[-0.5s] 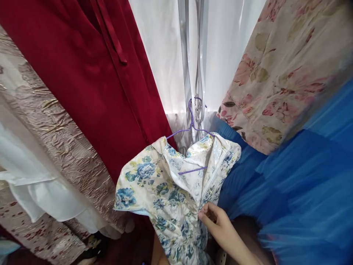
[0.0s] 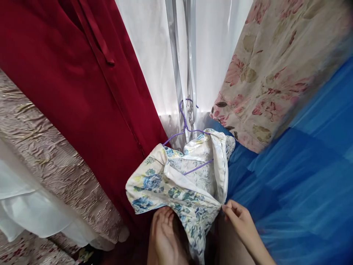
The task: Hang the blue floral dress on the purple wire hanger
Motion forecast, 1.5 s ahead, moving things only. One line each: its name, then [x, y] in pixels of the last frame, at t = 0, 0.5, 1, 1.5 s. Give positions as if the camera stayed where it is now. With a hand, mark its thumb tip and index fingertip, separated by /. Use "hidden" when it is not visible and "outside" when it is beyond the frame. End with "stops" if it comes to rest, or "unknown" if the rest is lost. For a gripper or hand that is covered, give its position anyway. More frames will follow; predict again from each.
blue floral dress: [185, 188] [189, 176] [185, 183] [184, 184]
left hand: [159, 213]/[162, 213] [197, 223]/[198, 221] [200, 227]/[204, 228] [182, 198]/[181, 191]
right hand: [221, 204]/[229, 217] [192, 222]/[198, 235] [186, 159]/[188, 169] [189, 163]/[190, 172]

